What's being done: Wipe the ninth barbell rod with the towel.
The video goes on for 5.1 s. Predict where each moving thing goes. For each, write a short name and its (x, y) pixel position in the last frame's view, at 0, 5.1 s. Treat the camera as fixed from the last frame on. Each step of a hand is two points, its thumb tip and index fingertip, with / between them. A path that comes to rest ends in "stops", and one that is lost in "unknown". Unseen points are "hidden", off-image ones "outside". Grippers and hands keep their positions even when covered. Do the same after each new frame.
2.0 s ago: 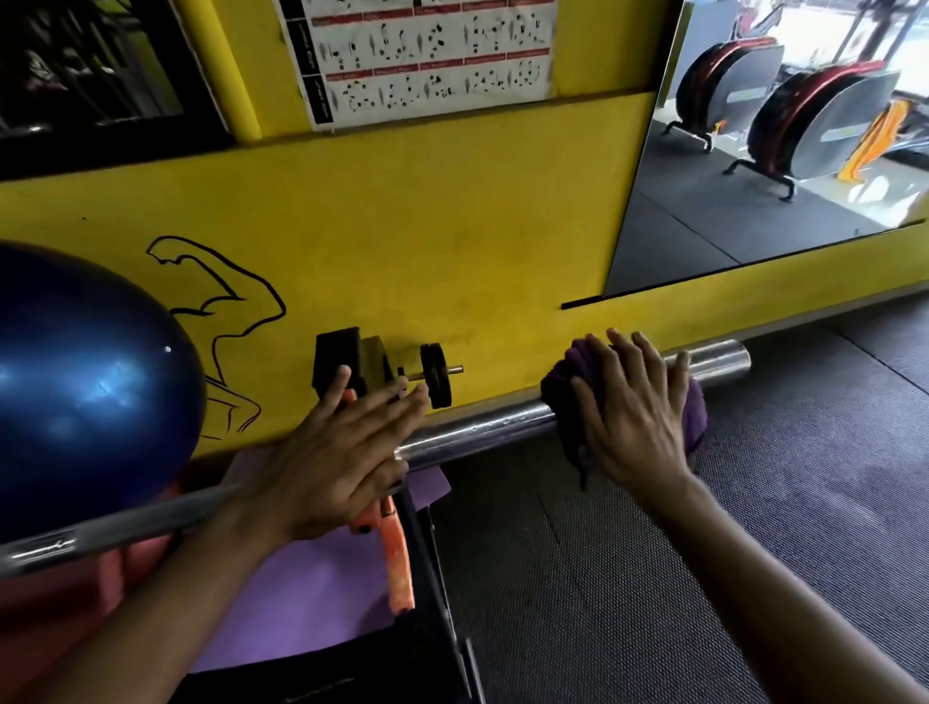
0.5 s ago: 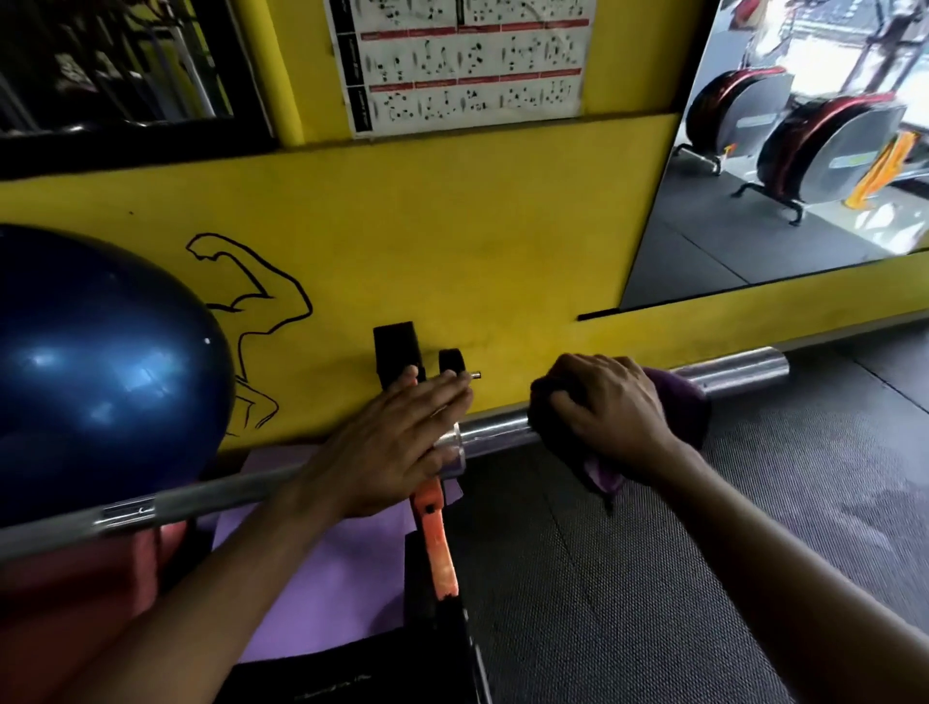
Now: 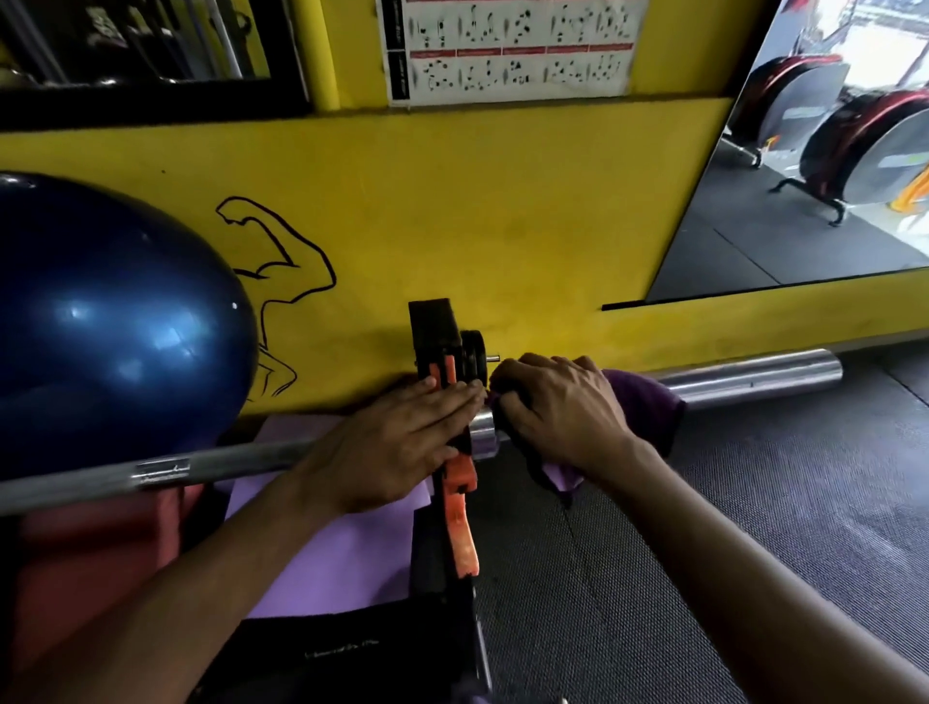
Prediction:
purple towel with black trim: (598, 421) (458, 505)
left hand: (454, 438)/(474, 388) (494, 409)/(506, 351)
right hand: (501, 389)/(497, 378) (520, 431)/(481, 427)

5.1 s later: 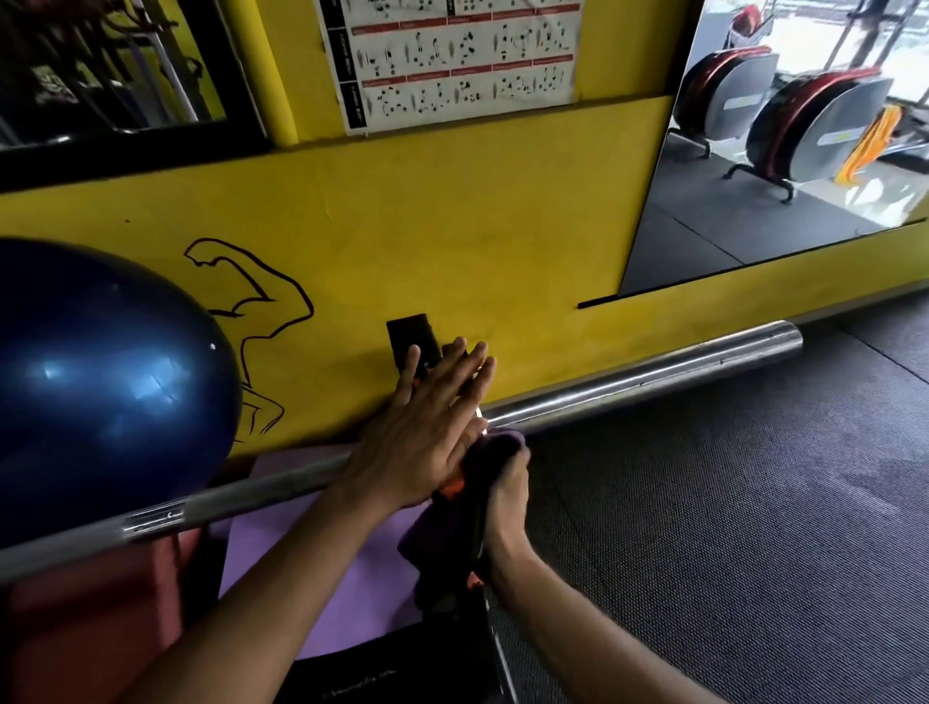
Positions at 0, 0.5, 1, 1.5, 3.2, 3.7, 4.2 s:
purple towel with black trim: (457, 515) (513, 533) (466, 471) (504, 550) hidden (480, 528) (452, 552)
left hand: (480, 416)/(485, 359) (432, 410)/(438, 349) (369, 463)/(389, 418) (374, 462)/(392, 412) (203, 532)/(220, 456) (185, 524)/(195, 463) (179, 528)/(187, 468)
right hand: (508, 434)/(470, 436) (522, 448)/(508, 421) (456, 441)/(453, 407) (524, 481)/(510, 465) unknown

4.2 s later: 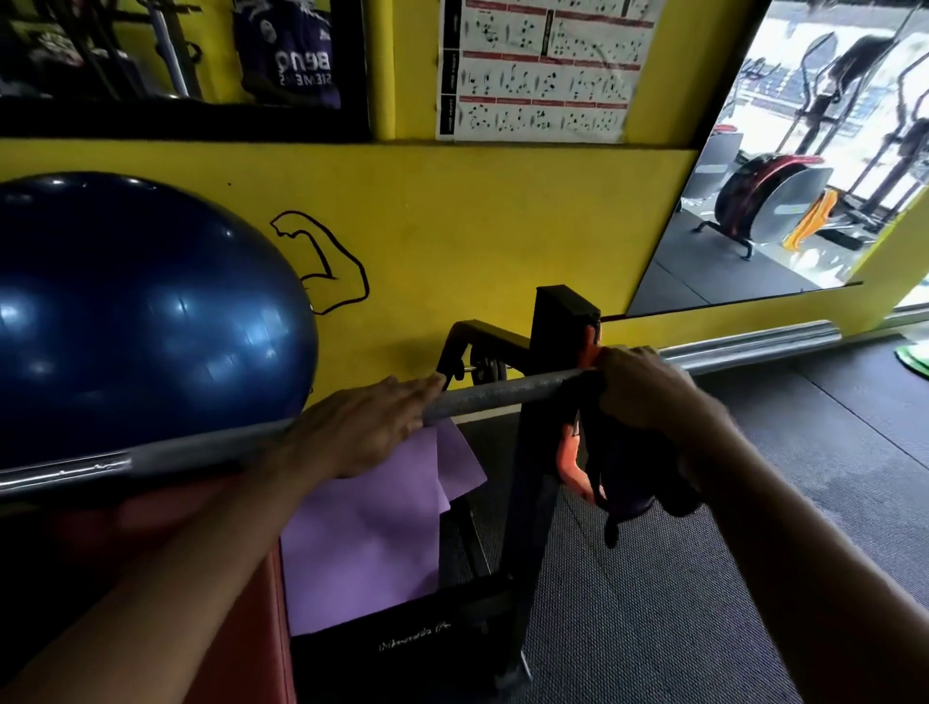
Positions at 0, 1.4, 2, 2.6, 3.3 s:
purple towel with black trim: (633, 450) (572, 425) (466, 430) (507, 427) (546, 491)
left hand: (421, 417)/(439, 367) (357, 422)/(372, 373) (364, 423)/(373, 371) (358, 422)/(368, 376) (345, 439)/(333, 393)
right hand: (601, 387)/(592, 369) (561, 362)/(568, 368) (427, 388)/(442, 384) (446, 362)/(463, 367) (558, 465)/(553, 457)

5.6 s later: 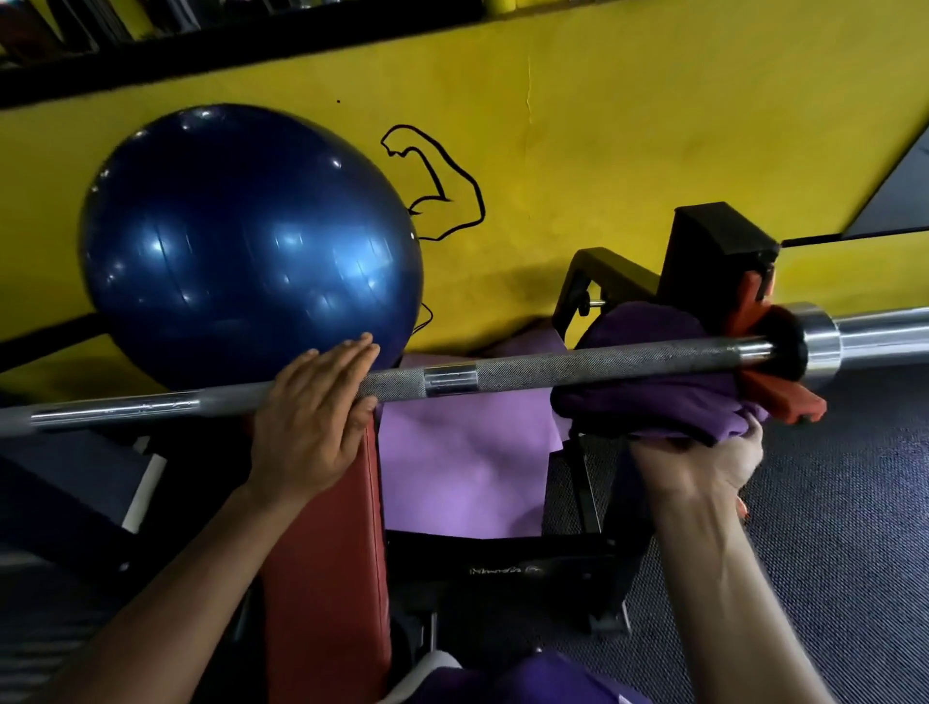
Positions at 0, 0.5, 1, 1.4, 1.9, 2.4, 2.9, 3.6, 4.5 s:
purple towel with black trim: hidden (477, 394) (619, 368) (558, 397) (550, 403) (523, 469) (465, 371) (419, 380) (372, 385)
left hand: (366, 390)/(367, 342) (365, 386)/(359, 336) (363, 391)/(356, 339) (362, 387)/(357, 338) (364, 385)/(360, 339) (365, 385)/(360, 344) (300, 407)/(298, 354) (133, 377)/(142, 348) (130, 378)/(148, 344)

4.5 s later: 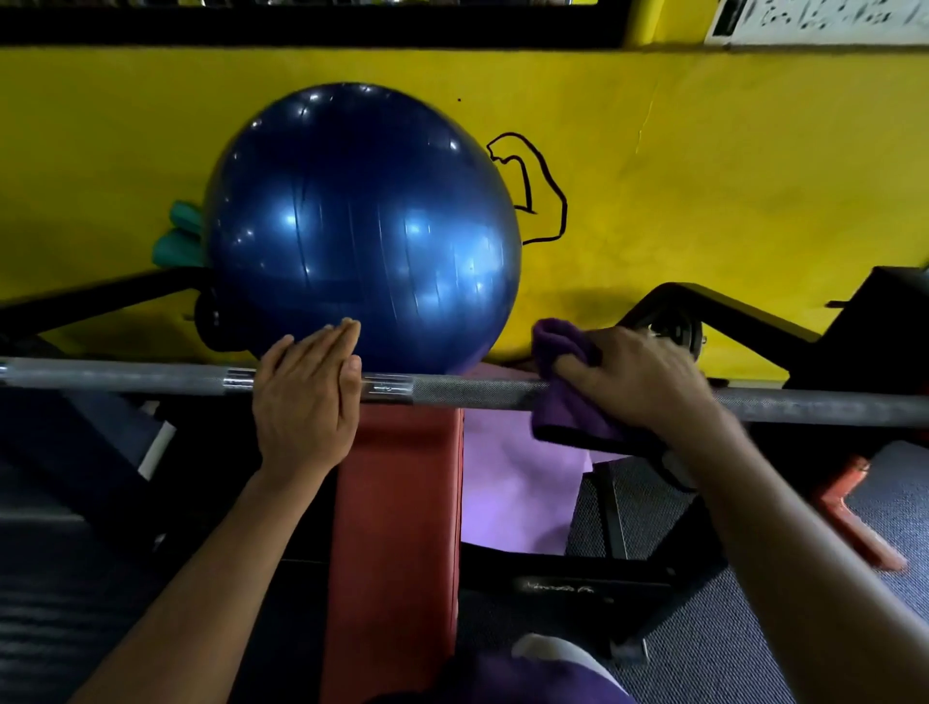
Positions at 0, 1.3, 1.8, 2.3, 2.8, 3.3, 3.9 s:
purple towel with black trim: (588, 395) (617, 425) (581, 433) (504, 504) (505, 370) (345, 396) (319, 394)
left hand: (345, 354)/(346, 319) (343, 355)/(345, 323) (238, 344)/(180, 330) (234, 351)/(174, 345) (193, 340)/(135, 336) (156, 345)/(109, 326) (160, 350)/(116, 326)
right hand: (554, 356)/(587, 354) (677, 416)/(656, 381) (644, 413)/(620, 391) (549, 459)/(529, 451) (460, 402)/(452, 350) (306, 417)/(302, 347) (307, 420)/(269, 349)

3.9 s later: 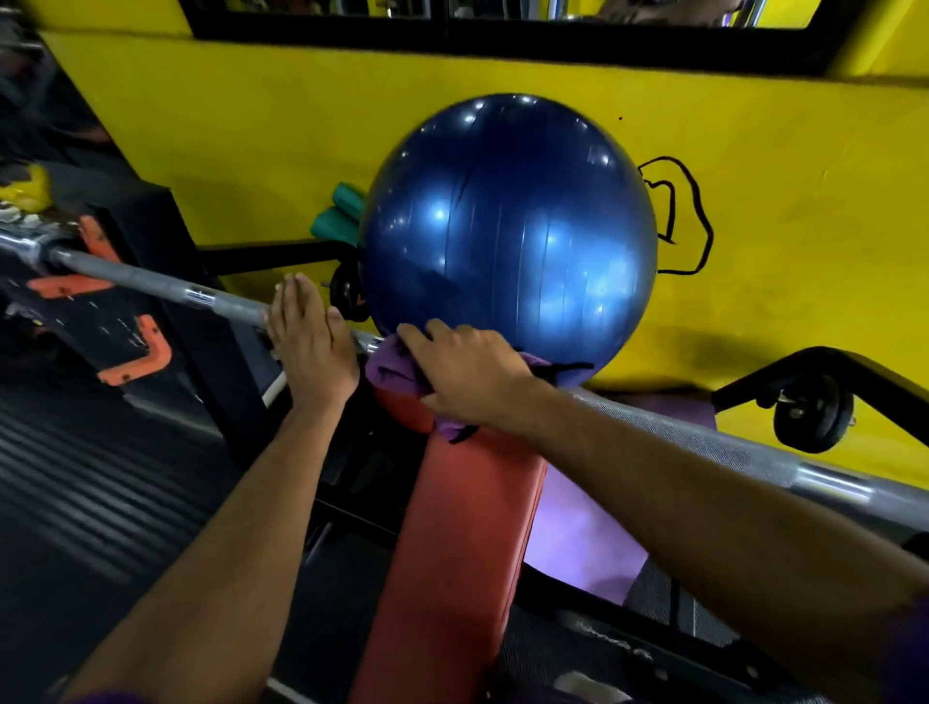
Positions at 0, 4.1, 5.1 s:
purple towel with black trim: (443, 377) (458, 345) (249, 330)
left hand: (324, 309)/(296, 282) (279, 305)/(271, 272) (212, 289)/(199, 269)
right hand: (427, 398)/(410, 327) (502, 272)/(452, 280) (263, 345)/(238, 278)

